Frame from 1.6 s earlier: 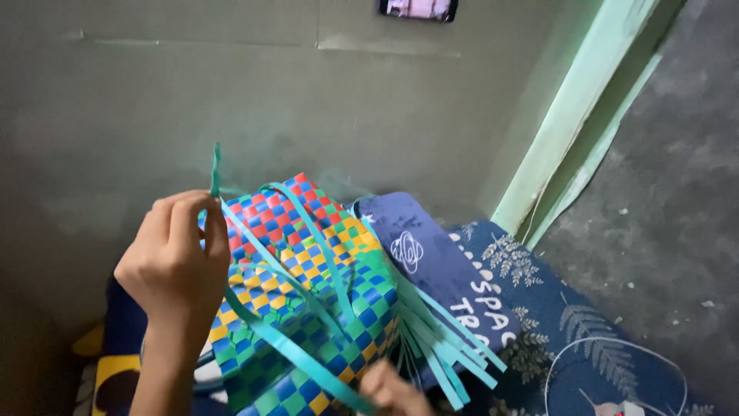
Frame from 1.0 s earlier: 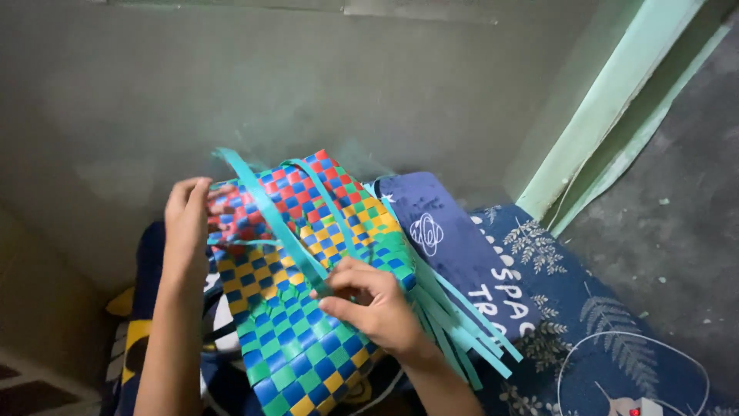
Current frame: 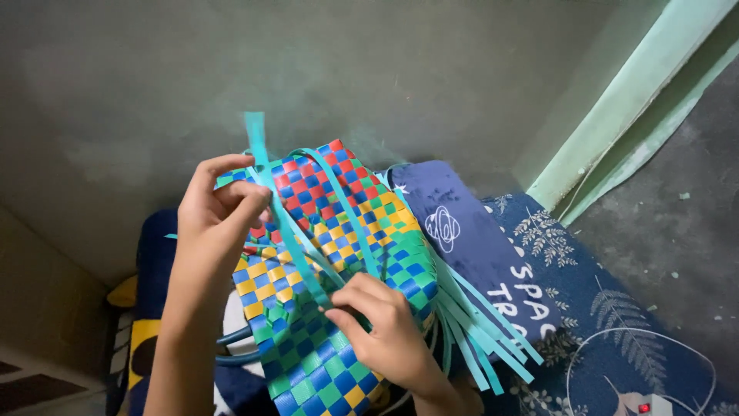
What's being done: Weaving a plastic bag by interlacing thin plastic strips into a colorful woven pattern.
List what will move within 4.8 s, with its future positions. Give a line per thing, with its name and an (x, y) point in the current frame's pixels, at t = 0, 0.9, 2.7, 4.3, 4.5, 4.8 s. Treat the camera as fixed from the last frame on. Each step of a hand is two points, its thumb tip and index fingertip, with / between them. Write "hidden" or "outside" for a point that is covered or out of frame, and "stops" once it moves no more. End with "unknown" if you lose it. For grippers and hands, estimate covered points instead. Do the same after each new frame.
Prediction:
multicolored woven plastic bag: (323, 275) (331, 264) hidden (331, 288) stops
teal plastic strip: (283, 225) (258, 180) (275, 254) stops
light teal plastic strip: hidden hidden hidden (446, 342) (455, 337) (460, 320)
right hand: (327, 310)/(333, 309) (336, 326)/(348, 324) (468, 313)/(467, 308) (454, 359)/(453, 352) (468, 362)/(461, 351) (473, 358)/(468, 347)

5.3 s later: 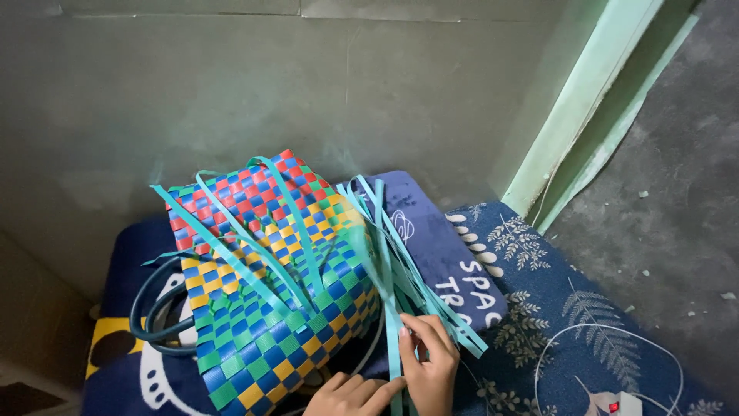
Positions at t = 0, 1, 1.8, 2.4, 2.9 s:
light teal plastic strip: (390, 318) (389, 309) (441, 290) (437, 217) (413, 239)
left hand: (401, 406)/(402, 376) (393, 391)/(384, 375) (373, 400)/(361, 395) (331, 409)/(322, 401) (324, 401)/(321, 390)
right hand: (405, 327)/(399, 316) (391, 340)/(389, 331) (449, 312)/(448, 305) (436, 220)/(438, 212) (406, 225)/(417, 244)

